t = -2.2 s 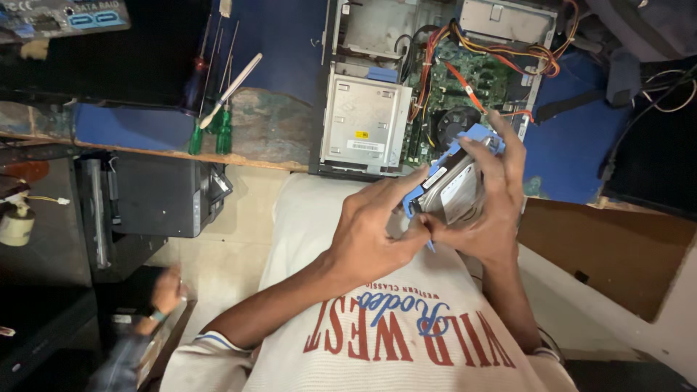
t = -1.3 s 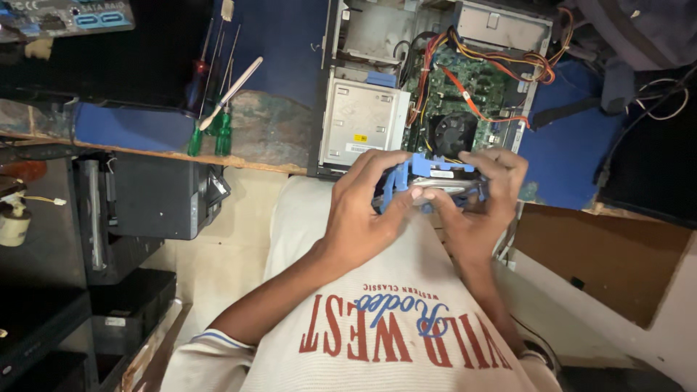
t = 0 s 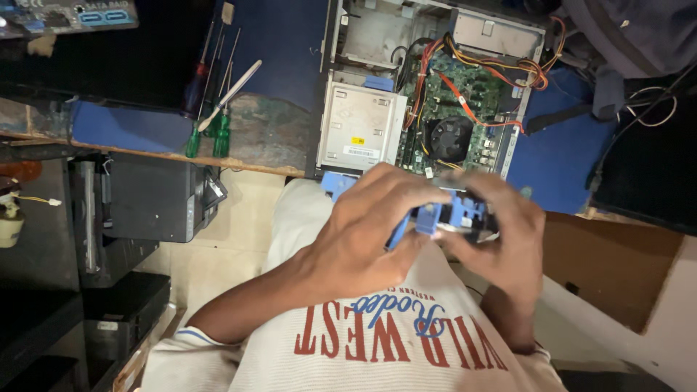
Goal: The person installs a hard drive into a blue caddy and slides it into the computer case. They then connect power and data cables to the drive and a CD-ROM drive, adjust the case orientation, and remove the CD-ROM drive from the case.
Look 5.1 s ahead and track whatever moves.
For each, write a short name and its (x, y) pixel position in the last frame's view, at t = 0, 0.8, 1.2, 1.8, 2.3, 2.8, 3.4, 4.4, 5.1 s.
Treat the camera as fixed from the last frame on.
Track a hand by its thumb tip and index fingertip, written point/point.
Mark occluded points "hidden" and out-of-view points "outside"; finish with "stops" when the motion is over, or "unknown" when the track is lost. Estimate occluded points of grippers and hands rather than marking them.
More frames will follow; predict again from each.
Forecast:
hard drive in blue caddy: (427, 212) (438, 215) (424, 198) (443, 196) (421, 183) (420, 204) (410, 222) (400, 227) (404, 228)
left hand: (425, 227)/(444, 191) (437, 225)/(445, 187) (406, 207)/(400, 111) (416, 193)/(401, 153) (407, 188)/(390, 167) (420, 224)/(410, 189) (424, 232)/(410, 207) (400, 205)/(396, 208) (410, 223)/(410, 197)
right hand: (442, 231)/(465, 191) (436, 226)/(459, 202) (463, 190)/(469, 167) (501, 178)/(493, 161) (484, 186)/(555, 138) (428, 209)/(433, 179) (431, 216)/(430, 201) (421, 219)/(417, 213) (419, 223)/(424, 203)

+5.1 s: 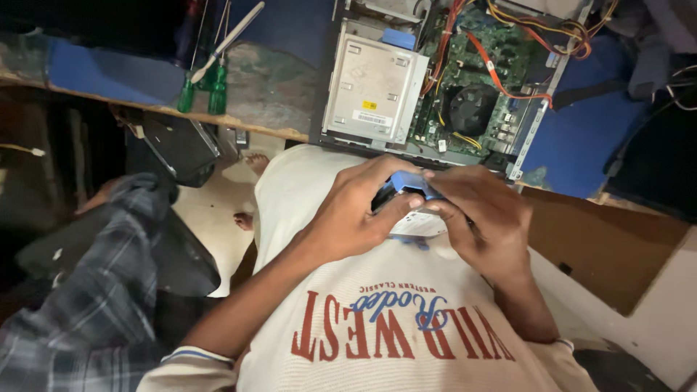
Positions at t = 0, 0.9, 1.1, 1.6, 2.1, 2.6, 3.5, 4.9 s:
hard drive in blue caddy: (412, 205) (418, 200) (420, 200) (419, 199) (416, 200) (393, 165) (382, 109) (408, 153)
left hand: (418, 200)/(422, 173) (431, 205)/(422, 172) (429, 198)/(419, 167) (425, 202)/(422, 164) (420, 200)/(413, 169) (367, 139)/(356, 128) (364, 106)/(340, 98) (364, 163)/(370, 163)
right hand: (428, 200)/(436, 180) (435, 197)/(442, 170) (436, 190)/(439, 171) (439, 189)/(442, 169) (429, 199)/(435, 174) (486, 123)/(507, 70) (386, 185)/(428, 126) (462, 143)/(450, 88)

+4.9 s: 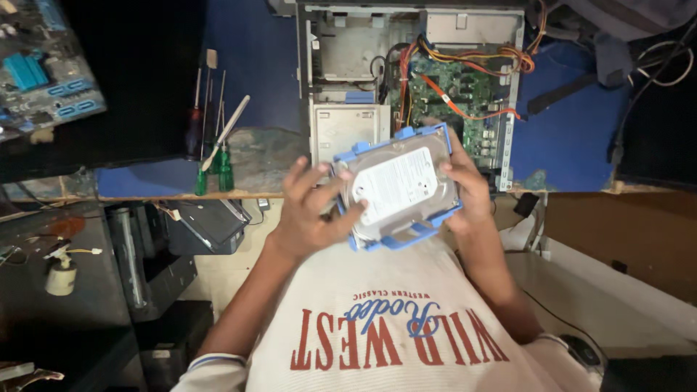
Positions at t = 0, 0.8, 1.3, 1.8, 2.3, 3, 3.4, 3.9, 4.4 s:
hard drive in blue caddy: (399, 187) (409, 77) (380, 53) (380, 56) (373, 55) (373, 56) (376, 56) (367, 56) (370, 58)
left hand: (361, 205)/(362, 205) (324, 110)/(312, 84) (338, 115)/(318, 84) (340, 116)/(320, 83) (339, 115)/(319, 80) (337, 100)/(328, 64) (356, 96)/(363, 89) (360, 86)/(361, 78) (346, 86)/(355, 64)
right hand: (447, 167)/(427, 120) (432, 75)/(458, 51) (398, 35)/(411, 19) (400, 40)/(409, 29) (395, 33)/(391, 29) (409, 22)/(401, 39) (419, 24)/(404, 40) (407, 26)/(402, 43) (402, 34)/(397, 43)

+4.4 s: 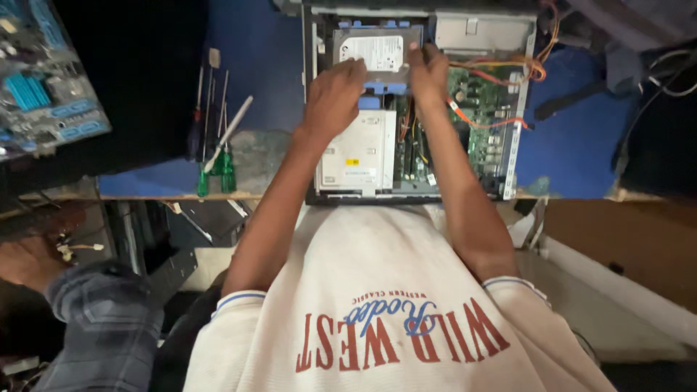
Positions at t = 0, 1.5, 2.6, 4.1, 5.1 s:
hard drive in blue caddy: (376, 56) (369, 48) (367, 50) (362, 49) (369, 46)
left hand: (351, 84)/(361, 62) (351, 72)/(356, 51) (341, 75)/(298, 49) (324, 33)/(314, 47) (309, 116)/(307, 111)
right hand: (409, 32)/(404, 41) (386, 77)/(394, 48) (398, 105)/(374, 77) (391, 13)/(418, 14) (411, 151)/(414, 137)

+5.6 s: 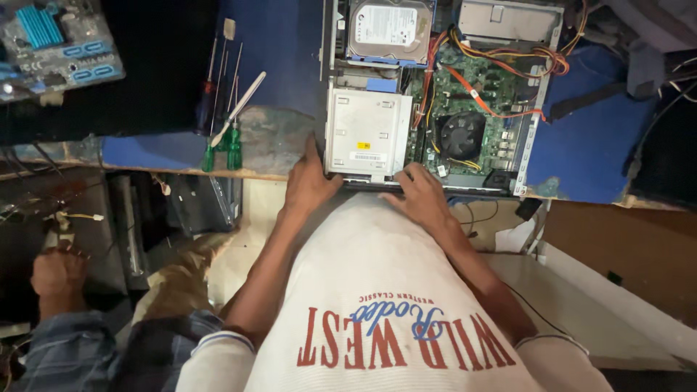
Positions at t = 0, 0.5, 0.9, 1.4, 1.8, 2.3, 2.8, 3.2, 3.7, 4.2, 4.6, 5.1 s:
black computer front panel: (326, 87) (326, 87) (326, 87) (321, 80) (321, 83) (334, 73) (334, 73) (334, 73) (329, 81) (320, 76) (307, 89) (318, 75)
left hand: (338, 177)/(307, 131) (339, 174)/(307, 124) (336, 144)/(302, 112) (344, 73)/(312, 27) (346, 62)/(322, 25) (245, 235)/(244, 222) (111, 357)/(117, 338) (53, 376)/(78, 325) (338, 40)/(314, 17) outside outside (318, 101)/(304, 87)
right hand: (384, 198)/(398, 180) (387, 191)/(400, 180) (385, 191)/(398, 177) (384, 191)/(396, 178) (386, 187)/(399, 177) (397, 185)/(413, 174) (400, 180)/(414, 166) (399, 182)/(415, 170) (393, 188)/(407, 173) (380, 183)/(393, 166) (384, 185)/(396, 169) (334, 67)/(350, 73)

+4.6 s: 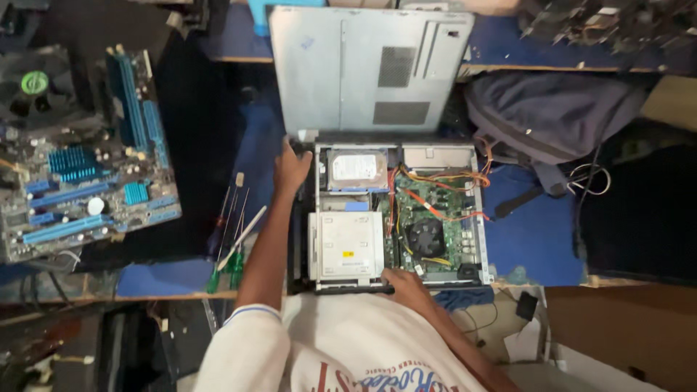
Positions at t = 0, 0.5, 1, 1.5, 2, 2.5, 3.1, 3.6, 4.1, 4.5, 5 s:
black computer front panel: (298, 218) (307, 206) (306, 211) (280, 194) (268, 176) (298, 129) (280, 79) (241, 90) (220, 103) (227, 91) (251, 90)
left hand: (312, 151)/(289, 133) (309, 227)/(296, 217) (302, 228)/(293, 222) (286, 200)/(276, 201) (267, 190)/(267, 191) (292, 144)/(294, 145) (343, 73)/(340, 70) (290, 89)/(287, 84) (268, 93)/(263, 87) (265, 93)/(266, 86) (275, 79)/(272, 74)
right hand: (376, 297)/(385, 280) (320, 198)/(334, 202) (330, 199)/(340, 204) (324, 202)/(337, 202) (319, 203)/(330, 204) (314, 198)/(325, 200) (308, 207)/(319, 206) (309, 207)/(319, 208) (309, 215)/(318, 215) stops

